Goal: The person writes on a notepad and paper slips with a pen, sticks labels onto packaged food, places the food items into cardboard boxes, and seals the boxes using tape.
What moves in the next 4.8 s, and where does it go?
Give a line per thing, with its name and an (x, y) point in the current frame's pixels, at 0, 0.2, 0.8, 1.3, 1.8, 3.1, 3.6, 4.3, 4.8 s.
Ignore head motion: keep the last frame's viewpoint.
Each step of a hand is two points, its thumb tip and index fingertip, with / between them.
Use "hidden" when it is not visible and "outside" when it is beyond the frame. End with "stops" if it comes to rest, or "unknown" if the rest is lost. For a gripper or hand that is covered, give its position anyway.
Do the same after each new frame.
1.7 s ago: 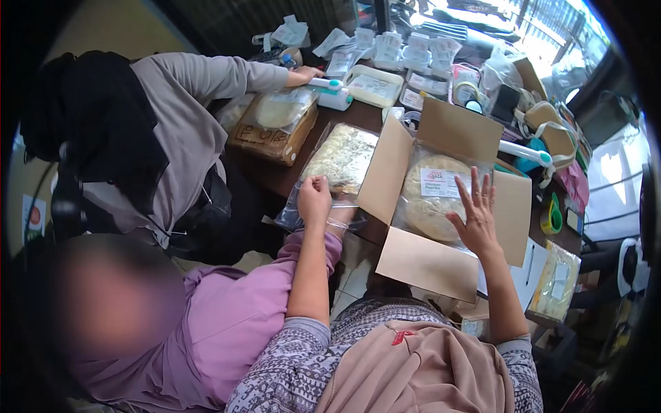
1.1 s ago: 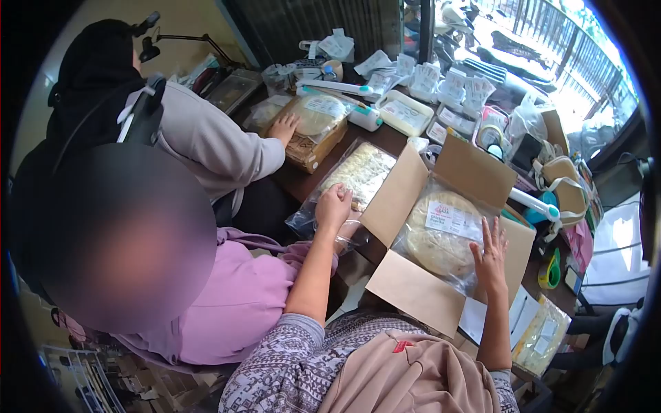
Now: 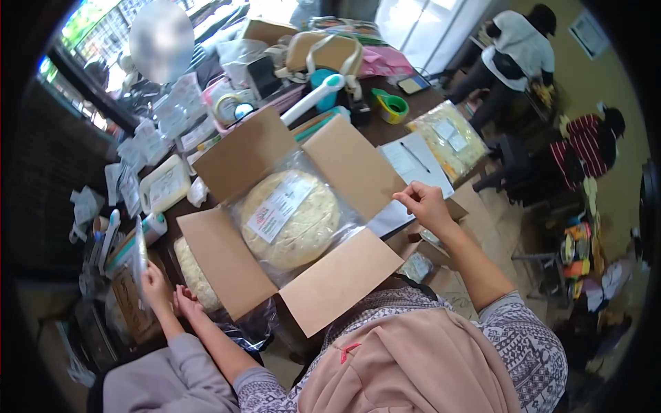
brown cardboard box: (291, 220) (291, 220) (291, 220) (291, 220) (291, 220) (292, 223) (289, 219) (299, 229) (301, 233)
round pizza in labeled plastic bag: hidden hidden (204, 264) (163, 353) (285, 215) (285, 215) hidden hidden hidden
left hand: (157, 271)/(161, 263) (189, 270)/(195, 263) (189, 301)/(200, 299) (91, 326)/(108, 314) (238, 277)/(235, 277) (262, 236)/(240, 212) (306, 208)/(273, 185) (303, 191)/(281, 191) (368, 276)/(343, 275)
right hand: (397, 193)/(404, 200) (408, 200)/(416, 208) (417, 143)/(423, 154) (289, 193)/(276, 197) (300, 172)/(292, 140) (328, 195)/(311, 169) (293, 109)/(285, 124) (271, 190)/(251, 189) (300, 225)/(279, 237)

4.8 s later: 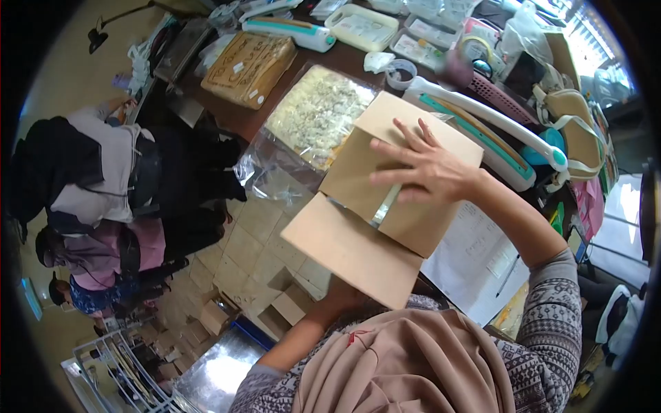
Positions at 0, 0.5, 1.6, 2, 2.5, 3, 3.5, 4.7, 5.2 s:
brown cardboard box: (395, 191) (394, 169) (412, 181) (415, 182) (410, 184) (398, 182) (388, 180) (402, 183) (406, 187)
green and yellow tape dispenser: (558, 220) (558, 220) (558, 220) (558, 220) (555, 245) (447, 198) (449, 205) (435, 189) (485, 248)
left hand: (374, 278)/(367, 251) (423, 222)/(393, 172) (419, 212)/(433, 164) (414, 200)/(429, 171) (419, 204)/(430, 175) (412, 179)/(420, 152) (414, 168)/(423, 185) (382, 141)/(340, 118) (456, 203)/(456, 155)
right hand: (402, 190)/(379, 172) (398, 198)/(375, 170) (413, 214)/(433, 160) (528, 207)/(548, 203) (554, 261)/(570, 239) (465, 236)/(465, 188) (466, 242)/(461, 193) (453, 228)/(434, 184) (493, 276)/(492, 247)

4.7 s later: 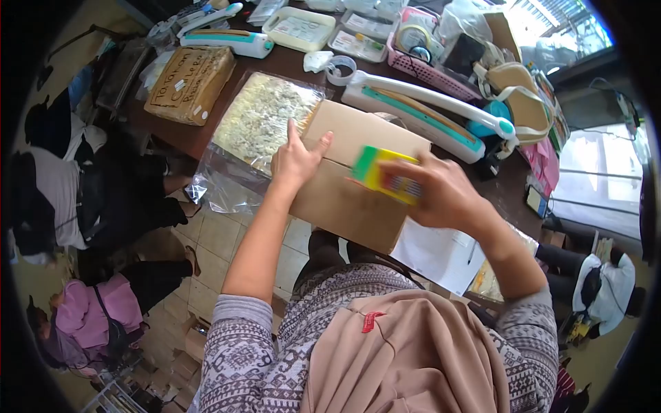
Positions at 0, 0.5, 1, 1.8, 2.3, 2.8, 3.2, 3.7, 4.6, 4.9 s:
green and yellow tape dispenser: (390, 176) (446, 221) (428, 210) (507, 194) stops
ballpoint pen: (476, 242) (476, 242) (476, 242) (476, 242) (476, 242) (476, 242) (476, 242) (475, 240) (372, 113) (368, 114)
scrap of clear tape: (388, 119) (388, 119) (388, 119) (388, 119) (386, 116) (402, 58) (337, 148) hidden hidden hidden
left hand: (332, 138)/(287, 122) (412, 185)/(405, 141) (416, 196)/(408, 144) (414, 191)/(406, 147) (389, 186)/(381, 137) (382, 190)/(372, 138) (320, 122)/(335, 112) (267, 122)/(274, 107) (313, 153)/(306, 138) (313, 153)/(307, 139)
right hand: (415, 209)/(390, 171) (461, 246)/(455, 219) (449, 231)/(439, 209) (475, 164)/(482, 150) (385, 111)/(390, 112) (411, 31)/(412, 31) (406, 226)/(403, 208) (473, 251)/(475, 252) (349, 96)/(348, 111) (348, 98)/(347, 112)

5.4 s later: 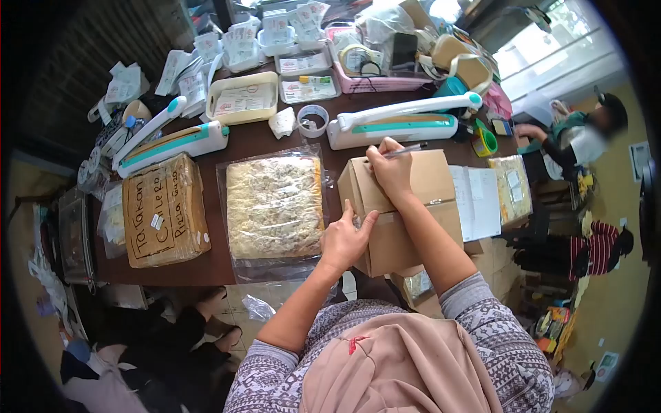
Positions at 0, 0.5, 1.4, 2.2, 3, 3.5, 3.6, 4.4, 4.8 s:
brown cardboard box: (400, 212) (401, 210) (503, 310) (484, 283) (488, 275) stops
ballpoint pen: (399, 152) (447, 201) (512, 332) (479, 300) (506, 242) (495, 220) (499, 228) (493, 211) (490, 212)
notebook with red plaid cover: (473, 203) (473, 203) (473, 203) (473, 203) (474, 206) (462, 203) (462, 202) (456, 205) (455, 206)
left hand: (376, 213)/(344, 203) (370, 213)/(355, 219) (501, 303)/(496, 295) (476, 284)/(481, 272) (478, 241)/(478, 231) (444, 208)/(444, 195) (434, 205)/(435, 191) (430, 205)/(433, 187) (427, 207)/(430, 188)
right hand: (375, 144)/(381, 159) (443, 188)/(446, 197) (513, 323)/(509, 325) (477, 297)/(485, 296) (503, 228)/(505, 221) (488, 219)/(489, 210) (493, 225)/(494, 217) (481, 200)/(484, 205) (478, 200)/(482, 208)

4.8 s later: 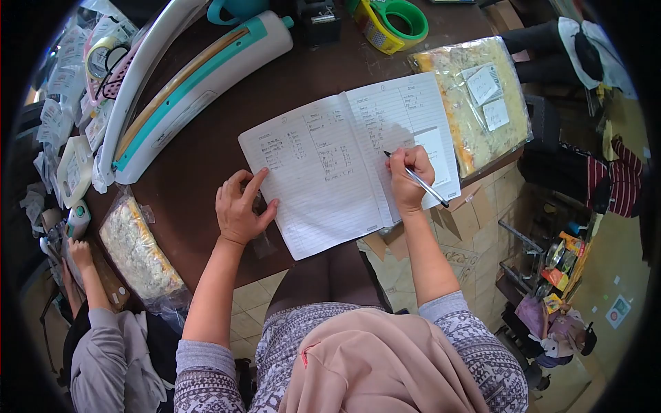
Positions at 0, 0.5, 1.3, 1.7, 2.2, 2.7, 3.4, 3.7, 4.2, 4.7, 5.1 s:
ballpoint pen: (417, 179) (424, 179) (391, 200) (403, 144) hidden hidden hidden hidden hidden hidden hidden
notebook with red plaid cover: (351, 165) (350, 165) (357, 163) (354, 168) (402, 139) (339, 136) stops
scrap of clear tape: (262, 245) (262, 245) (299, 282) (300, 295) (370, 268) (354, 230) (215, 324) hidden hidden hidden hidden
rectangular pizza in open plastic bag: (139, 253) (139, 253) (139, 253) (139, 253) (139, 253) (139, 253) (139, 253) (139, 253) (139, 253) (139, 253) (139, 269)
left hand: (272, 202)/(264, 171) (272, 201)/(264, 171) (287, 238)/(270, 225) (286, 239)/(282, 240) (396, 219)/(403, 181) (306, 167)/(314, 140) (215, 327)/(212, 294) (226, 349)/(220, 343) (243, 349)/(216, 326) (220, 334)/(217, 326) (226, 332)/(223, 319)
right hand: (395, 150)/(404, 167) (404, 149)/(409, 167) (402, 185)/(405, 165) (411, 164)/(419, 151) (460, 169)/(458, 166) (382, 231)/(376, 167) (217, 298)/(215, 297) (230, 351)/(224, 344) (260, 305)/(255, 293) (181, 306)/(194, 291) (202, 319)/(204, 315)

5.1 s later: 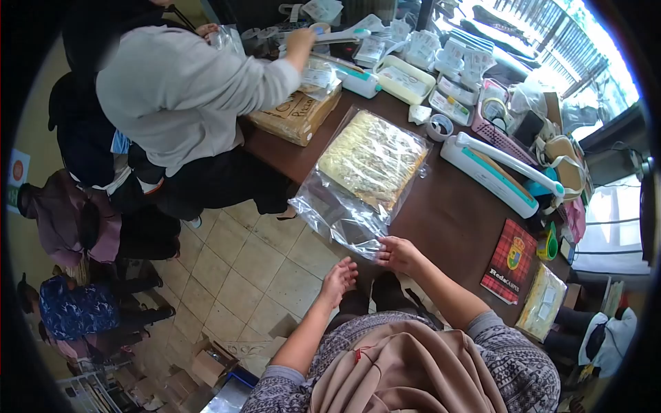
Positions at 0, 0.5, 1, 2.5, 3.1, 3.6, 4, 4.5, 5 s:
rectangular pizza in open plastic bag: (370, 163) (379, 167) (384, 176) (429, 157) (419, 173) (426, 185) (366, 192) (366, 207) (366, 207)
left hand: (345, 266)/(351, 259) (334, 247)/(347, 243) (330, 251)/(331, 244) (358, 290)/(355, 290) (353, 291)/(349, 293) (341, 290)/(339, 292) (319, 328)/(315, 330) (322, 358)/(325, 359) (303, 361)/(306, 360)
right hand: (379, 241)/(379, 241) (389, 255)/(386, 259) (424, 264)/(419, 267) (523, 145)/(521, 148) (433, 253)/(430, 249) (448, 254)/(447, 251) (371, 281)/(371, 281) (313, 340)/(316, 335) (312, 252)/(312, 253)

